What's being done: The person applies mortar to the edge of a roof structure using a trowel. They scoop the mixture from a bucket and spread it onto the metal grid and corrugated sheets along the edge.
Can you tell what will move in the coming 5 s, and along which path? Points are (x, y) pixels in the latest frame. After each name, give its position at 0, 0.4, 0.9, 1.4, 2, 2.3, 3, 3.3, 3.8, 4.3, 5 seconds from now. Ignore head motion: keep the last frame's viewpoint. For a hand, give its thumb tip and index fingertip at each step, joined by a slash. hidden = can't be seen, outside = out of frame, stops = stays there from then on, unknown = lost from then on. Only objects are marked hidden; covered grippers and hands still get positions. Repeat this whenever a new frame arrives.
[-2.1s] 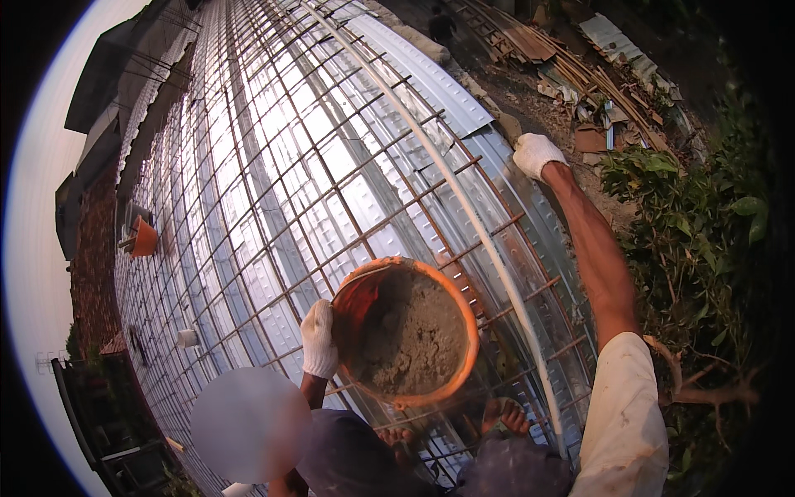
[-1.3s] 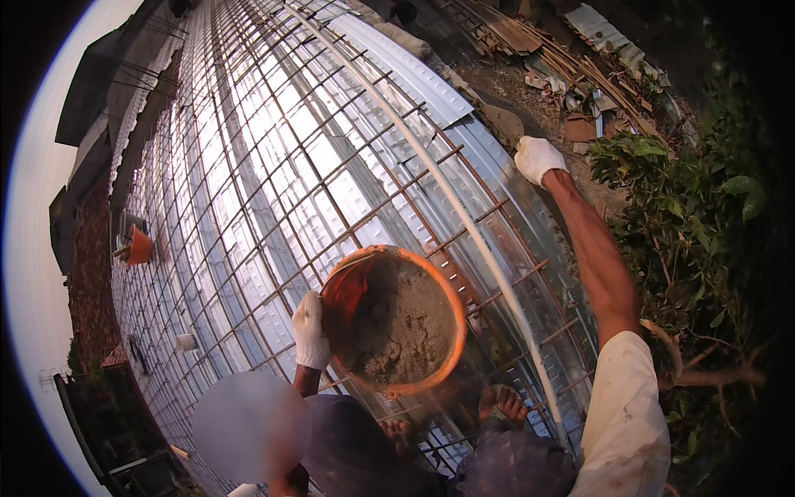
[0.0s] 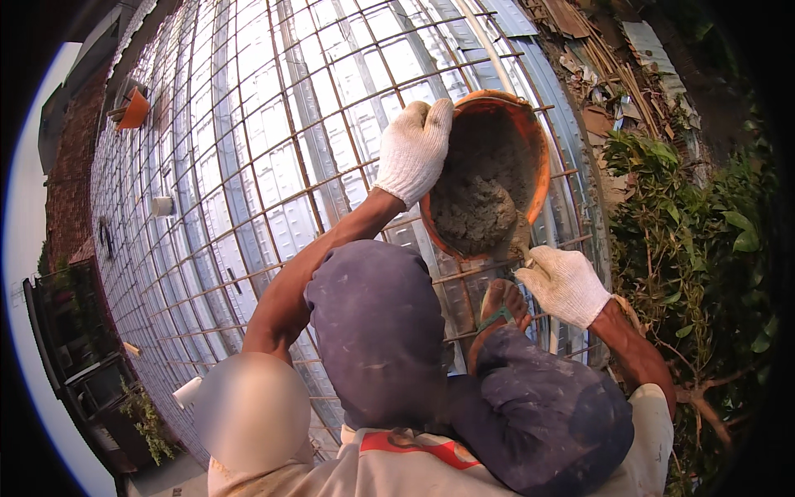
orange bucket of mortar: (486, 175) (480, 166) (426, 174) (415, 182) (412, 185) (416, 182) (411, 183) (411, 181) (412, 184) (411, 186) (416, 178)
metal trowel with wooden handle: (518, 241) (499, 245) (598, 93) (575, 78) (556, 71) (564, 64) (565, 88) (580, 133) (563, 74) (557, 62) (592, 137)
left hand: (446, 104)/(434, 128) (415, 101)/(413, 126) (350, 121)/(358, 140) (342, 130)/(347, 149) (337, 133)/(338, 156) (344, 131)/(346, 153) (338, 131)/(341, 151) (341, 128)/(344, 151) (340, 130)/(341, 154) (339, 131)/(339, 156) (344, 125)/(345, 150)
right hand: (524, 275)/(534, 267) (517, 268)/(522, 256) (604, 126)/(601, 123) (574, 102)/(575, 102) (561, 87)/(561, 88) (570, 84)/(570, 85) (576, 100)/(580, 113) (592, 144)/(599, 160) (571, 83)/(576, 94) (569, 76)/(578, 88) (601, 150)/(604, 161)

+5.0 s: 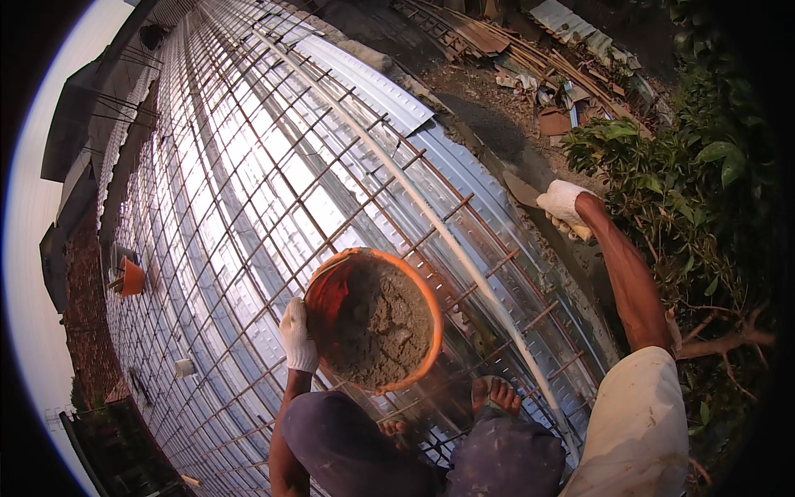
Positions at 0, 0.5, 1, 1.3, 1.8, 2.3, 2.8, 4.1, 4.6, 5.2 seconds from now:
orange bucket of mortar: (373, 321) (372, 317) (371, 317) (368, 316) (358, 317) (377, 310) (383, 315) outside (162, 174) (238, 158)
metal trowel with wooden handle: (527, 195) (457, 146) (479, 160) (503, 176) (513, 304) (501, 308) (530, 329) outside outside (399, 237)
left hand: (294, 301)/(304, 318) (297, 297)/(311, 307) (293, 297)/(307, 311) (297, 297)/(311, 303) (285, 298)/(301, 306) (296, 293)/(304, 305) (310, 299)/(301, 322) outside (157, 154)/(176, 218) (218, 161)/(227, 180)
right hand: (540, 203)/(548, 214) (465, 148)/(465, 157) (487, 169)/(497, 179) (514, 189)/(520, 199) (523, 338)/(526, 335) (510, 355)/(511, 350) (534, 372)/(534, 374) unknown

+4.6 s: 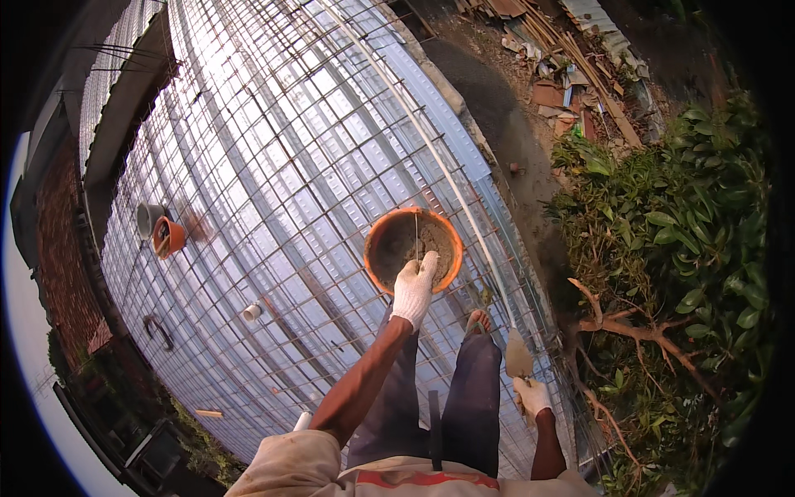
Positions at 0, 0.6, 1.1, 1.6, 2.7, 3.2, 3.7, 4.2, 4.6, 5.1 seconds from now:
orange bucket of mortar: (412, 251) (381, 190) (377, 193) (403, 193) (399, 188) (399, 189) (403, 188) stops
metal trowel with wooden handle: (519, 360) (482, 265) (429, 181) (429, 188) (458, 164) (481, 131) (478, 137) (439, 194) (430, 212) (420, 216)
left hand: (431, 254)/(430, 275) (367, 191)/(373, 205) (329, 187)/(335, 191) (373, 174)/(374, 176) (359, 171)/(365, 178) (358, 171)/(363, 181) (367, 168)/(369, 174) (385, 175)/(387, 168) (386, 171)/(385, 169) (378, 169)/(376, 169)
right hand: (516, 382)/(518, 390) (485, 286)/(492, 291) (445, 199)/(453, 195) (435, 195)/(443, 192) (467, 176)/(468, 178) (486, 149)/(490, 148) (482, 160)/(486, 156) (457, 199)/(463, 196) (441, 218)/(447, 215) (427, 218)/(434, 214)

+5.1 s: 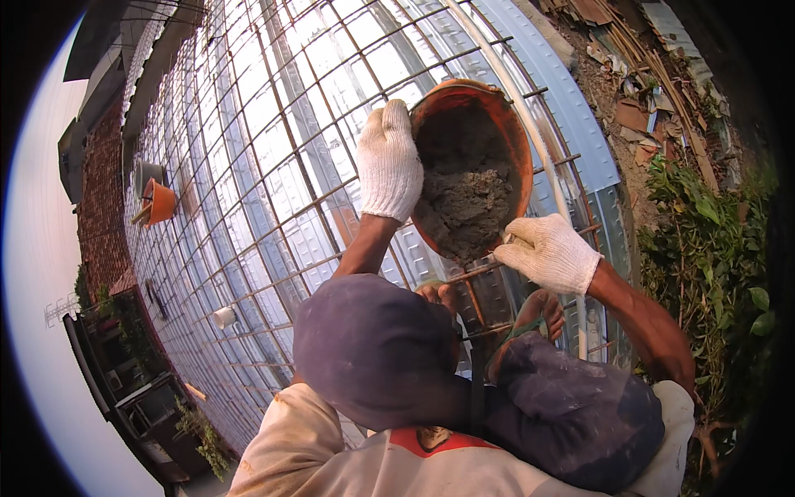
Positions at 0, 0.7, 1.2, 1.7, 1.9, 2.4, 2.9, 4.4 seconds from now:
orange bucket of mortar: (470, 170) (454, 165) (459, 164) (460, 166) (458, 167) (461, 166) stops
metal trowel with wooden handle: (484, 244) (550, 172) (622, 107) (599, 109) (600, 111) (601, 113) (531, 141) (607, 102)
left hand: (402, 116)/(401, 120) (368, 103)/(385, 125) (377, 102)/(391, 123) (381, 100)/(391, 120) (374, 101)/(386, 123) (381, 101)/(392, 124) (406, 98)/(407, 118) (387, 101)/(393, 124)
right hand: (501, 251)/(517, 245) (569, 200)/(567, 204) (622, 134)/(627, 140) (607, 132)/(608, 133) (608, 136)/(611, 139) (613, 144)/(616, 146) (564, 183)/(572, 176) (609, 125)/(613, 127)

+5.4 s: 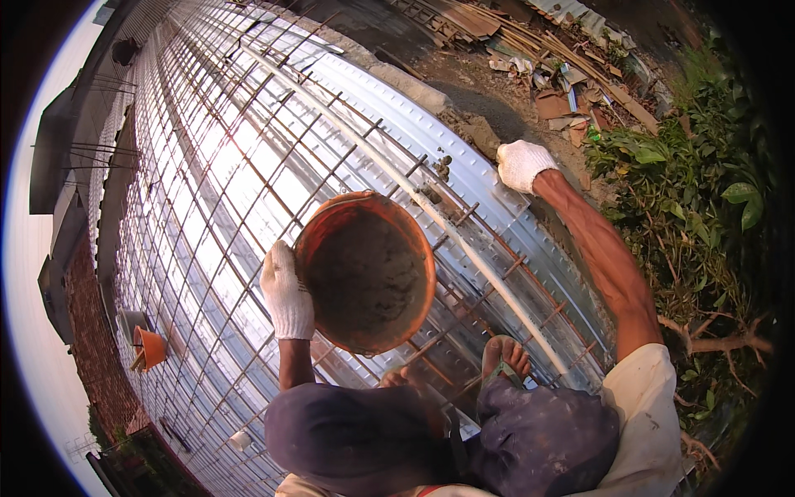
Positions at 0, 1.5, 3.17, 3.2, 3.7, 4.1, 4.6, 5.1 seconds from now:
orange bucket of mortar: (365, 273) (377, 276) (371, 272) (371, 271) (368, 276) (369, 274) (390, 285) (382, 279)
metal trowel with wooden handle: (487, 140) (430, 223) (555, 162) (543, 182) (531, 193) (541, 169) (432, 247) (394, 315)
left hand: (279, 246)/(293, 262) (308, 261)/(307, 246) (285, 239)/(297, 259) (286, 238)/(298, 259) (284, 239)/(297, 256) (285, 242)/(298, 256) (328, 254)/(332, 248) (307, 235)/(315, 248)
right hand: (506, 164)/(511, 160) (472, 260)/(474, 250) (559, 206)/(564, 202) (554, 211)/(558, 207) (544, 223)/(548, 219) (556, 213)/(558, 207) (475, 281)/(477, 271) (432, 346)/(433, 336)

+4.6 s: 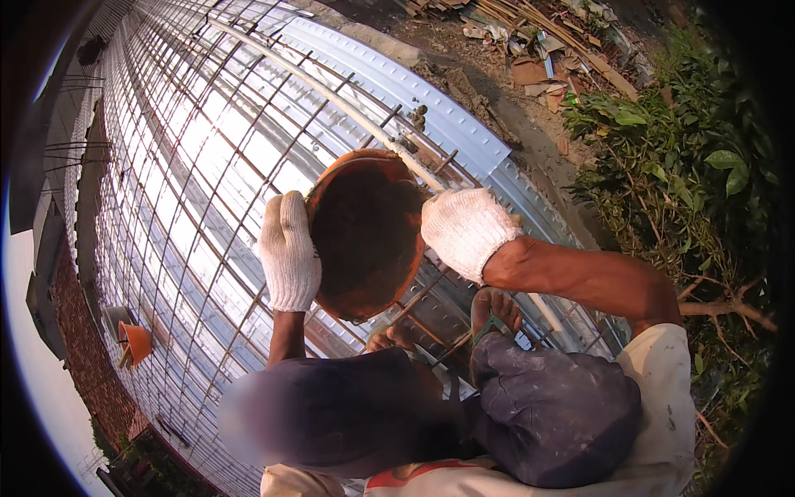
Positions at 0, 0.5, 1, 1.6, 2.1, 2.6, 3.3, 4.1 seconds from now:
orange bucket of mortar: (365, 235) (357, 231) (324, 232) (336, 228) (333, 231) (339, 224) (329, 229) (325, 229)
metal trowel with wooden handle: (407, 195) (372, 269) (391, 246) (486, 95) (512, 104) (506, 142) (498, 130) (440, 88)
left hand: (298, 206)/(302, 200) (275, 188)/(285, 204) (234, 203)/(252, 222) (245, 196)/(263, 216) (243, 206)/(258, 226) (254, 190)/(264, 211) (243, 202)/(255, 222) (235, 207)/(248, 228)
right hand: (455, 228)/(456, 218) (415, 301)/(415, 290) (439, 285)/(438, 271) (495, 131)/(501, 126) (527, 115)/(534, 134) (527, 161)/(540, 178) (516, 126)/(532, 142) (460, 100)/(475, 114)

